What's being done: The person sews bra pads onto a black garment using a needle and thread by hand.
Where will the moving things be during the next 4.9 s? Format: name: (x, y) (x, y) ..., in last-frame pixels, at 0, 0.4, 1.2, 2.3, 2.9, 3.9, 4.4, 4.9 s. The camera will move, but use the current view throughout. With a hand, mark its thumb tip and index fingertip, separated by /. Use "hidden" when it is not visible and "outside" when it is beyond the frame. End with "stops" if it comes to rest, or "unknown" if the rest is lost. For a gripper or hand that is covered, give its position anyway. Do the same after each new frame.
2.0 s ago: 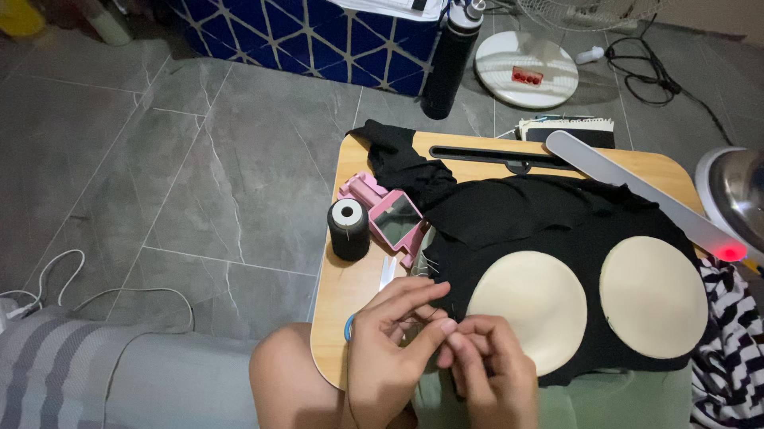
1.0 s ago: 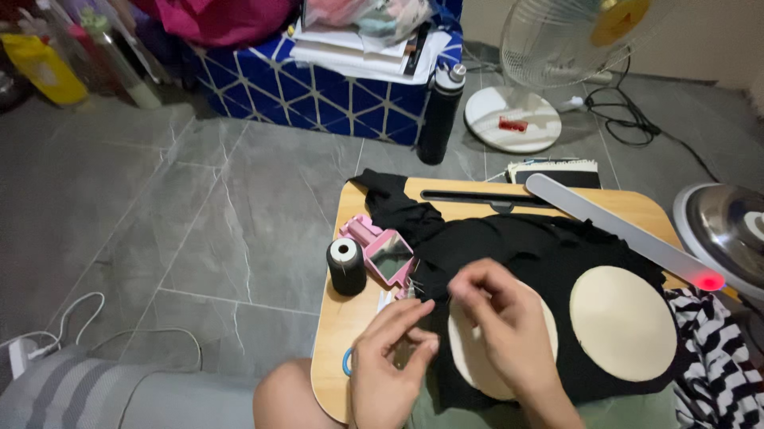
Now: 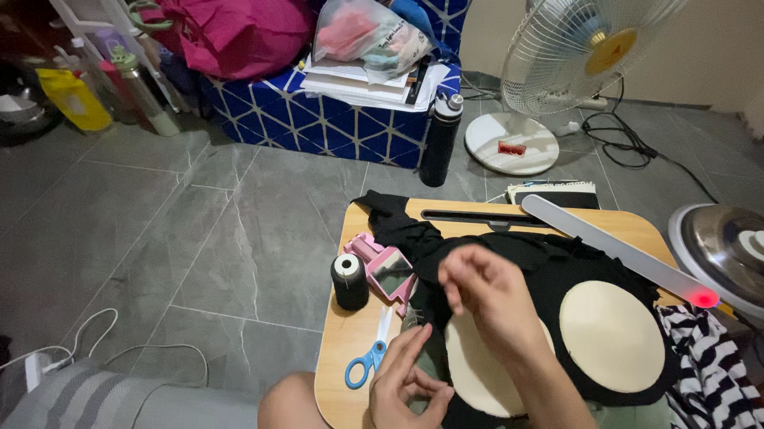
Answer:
black garment with cream bra pads: (544, 306) (549, 308) (549, 308) (541, 319) (551, 320) (594, 242) (721, 292) (579, 376)
sewing needle with black thread: (443, 271) (488, 143) outside outside (635, 78) (714, 208) outside (704, 359)
left hand: (445, 390)/(426, 328) (434, 393)/(421, 337) (432, 393)/(405, 354) (437, 362)/(426, 329) (448, 370)/(420, 331) (505, 233)/(479, 179) (565, 329)/(543, 235) outside/(435, 412)
right hand: (454, 263)/(446, 269) (498, 142)/(491, 142) outside outside (652, 97)/(631, 86) (730, 208)/(704, 202) outside (713, 377)/(702, 366)

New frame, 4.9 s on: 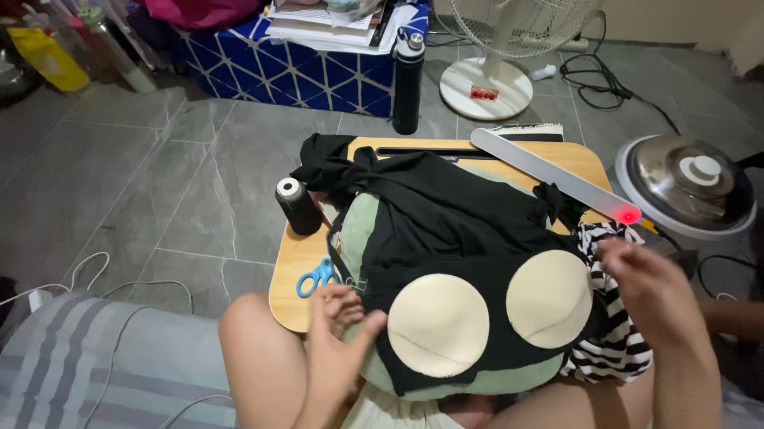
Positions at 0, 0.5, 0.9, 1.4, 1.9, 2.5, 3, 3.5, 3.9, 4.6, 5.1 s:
black garment with cream bra pads: (475, 256) (479, 249) (474, 203) (468, 219) (468, 219) (468, 219) (468, 219) (464, 222) (458, 224) (452, 207) (443, 205)
sewing needle with black thread: (600, 247) (591, 219) (583, 195) (571, 161) (451, 279) (381, 251) (399, 247) hidden hidden (373, 242) (338, 214)
left hand: (382, 318)/(347, 291) (411, 197)/(395, 198) (384, 91)/(394, 86) (345, 235)/(335, 204) (334, 205)/(324, 196) (353, 208)/(331, 197) (360, 246)/(334, 228) (363, 254)/(339, 251) (358, 257)/(360, 248) (352, 244)/(355, 218) (349, 246)/(344, 231)
right hand: (606, 262)/(599, 253) (500, 193)/(505, 192) (587, 94)/(587, 96) (594, 155)/(589, 158) (455, 290)/(455, 290) (395, 266)/(380, 249) (407, 256)/(403, 255) (388, 357)/(373, 339) (383, 369)/(376, 356) (388, 258)/(372, 242) (344, 213)/(341, 217)

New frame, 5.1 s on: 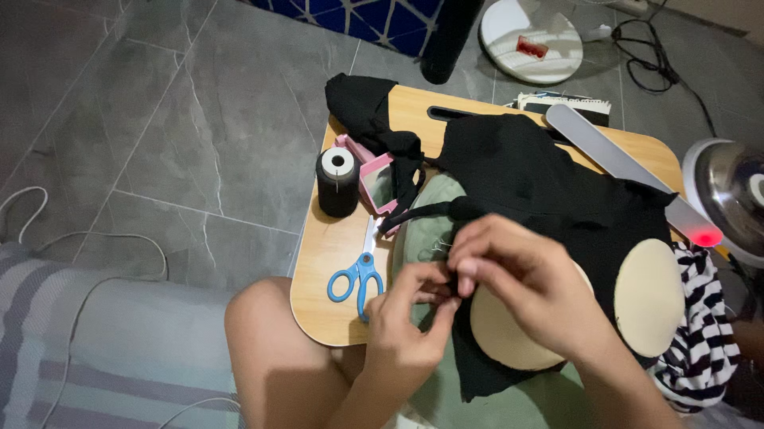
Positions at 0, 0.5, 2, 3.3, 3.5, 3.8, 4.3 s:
black garment with cream bra pads: (549, 232) (553, 241) (566, 233) stops
sewing needle with black thread: (456, 265) (532, 126) (505, 247) (512, 244) (517, 246) (520, 248) (498, 310)
left hand: (452, 301)/(444, 276) (457, 321)/(466, 278) (455, 270)/(425, 251) (452, 281)/(424, 269) (449, 277)/(420, 266) (455, 283)/(425, 270) (457, 288)/(464, 276)
right hand: (469, 267)/(461, 271) (522, 119)/(509, 134) (468, 282)/(490, 279) (472, 272)/(495, 275) (478, 276)/(497, 278) (481, 277)/(498, 280) (516, 306)/(505, 293)

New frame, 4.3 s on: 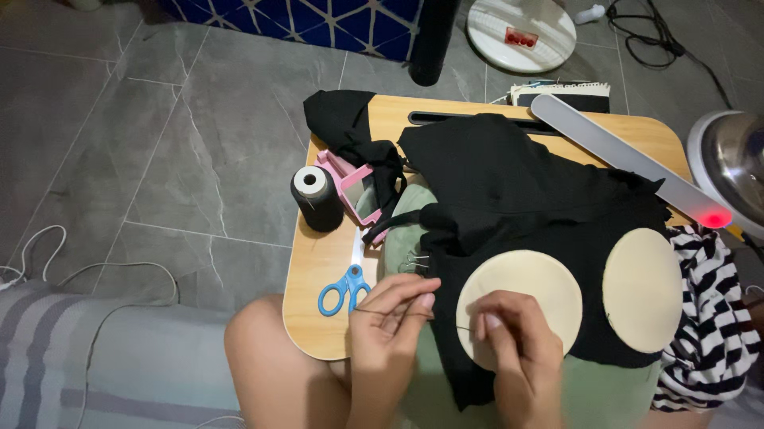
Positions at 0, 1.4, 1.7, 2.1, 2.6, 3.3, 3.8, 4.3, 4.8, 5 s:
black garment with cream bra pads: (541, 234) (536, 229) (537, 230) (533, 230) (530, 231) (534, 235) (531, 240) (580, 234) (585, 236) (586, 240)
sewing needle with black thread: (473, 322) (445, 309) (444, 313) (440, 313) (438, 309) (437, 290) (555, 129) outside outside outside
left hand: (429, 302)/(436, 288) (432, 299)/(432, 282) (430, 301)/(432, 285) (429, 300)/(430, 281) (428, 301)/(432, 281) (432, 308)/(433, 285) (430, 302)/(430, 282) (432, 299)/(433, 285) (434, 306)/(438, 279) (445, 309)/(440, 276)
right hand: (491, 317)/(479, 304) (455, 323)/(450, 320) (453, 322)/(449, 319) (448, 320)/(444, 317) (443, 316)/(442, 308) (444, 297)/(448, 291) (576, 122)/(557, 137) outside outside outside

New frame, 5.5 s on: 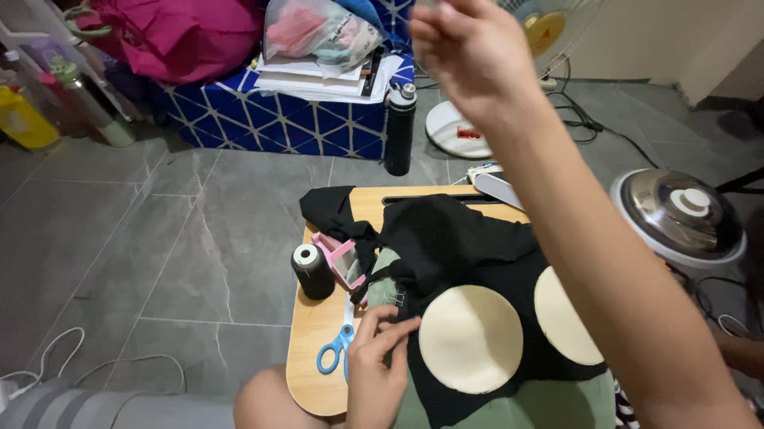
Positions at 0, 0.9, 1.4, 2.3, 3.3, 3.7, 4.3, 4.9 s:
black garment with cream bra pads: (499, 274) (485, 281) (519, 330) (472, 276) (464, 264) stops
sewing needle with black thread: (430, 6) (482, 51) (247, 49) (419, 342) (411, 336) (410, 335) (411, 339) (407, 342)
left hand: (405, 341)/(415, 319) (389, 347)/(391, 345) (402, 345)/(391, 299) (392, 330)/(378, 289) stops
right hand: outside (509, 88)/(508, 95) (309, 124)/(279, 129) (426, 344)/(419, 345) (422, 350)/(415, 349) (418, 349)/(413, 347) stops

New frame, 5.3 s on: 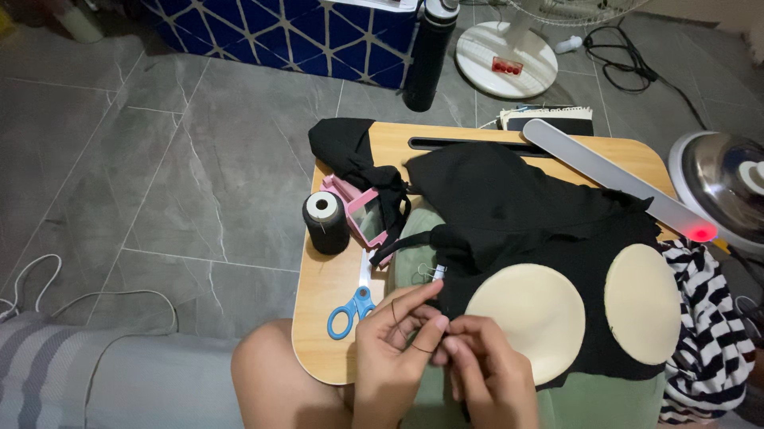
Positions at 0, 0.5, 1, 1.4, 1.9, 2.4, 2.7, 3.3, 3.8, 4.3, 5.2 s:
black garment with cream bra pads: (543, 253) (541, 254) (546, 257) (541, 256) (583, 265) (551, 249) (558, 251) (554, 250) (551, 256) stops
sewing needle with black thread: (445, 337) (445, 325) (449, 297) (453, 301) (516, 201) outside outside outside hidden hidden (458, 310)
left hand: (443, 325)/(439, 286) (444, 325)/(437, 286) (445, 320)/(439, 278) (445, 325)/(438, 280) (440, 324)/(433, 280) (441, 319)/(422, 311) (444, 319)/(428, 301) (450, 320)/(444, 307) (452, 327)/(436, 282) (447, 323)/(422, 266) (439, 287)/(417, 251)
right hand: (453, 343)/(451, 330) (447, 331)/(462, 318) (454, 300)/(461, 294) (459, 307)/(464, 304) (534, 197)/(515, 202) outside outside outside unknown

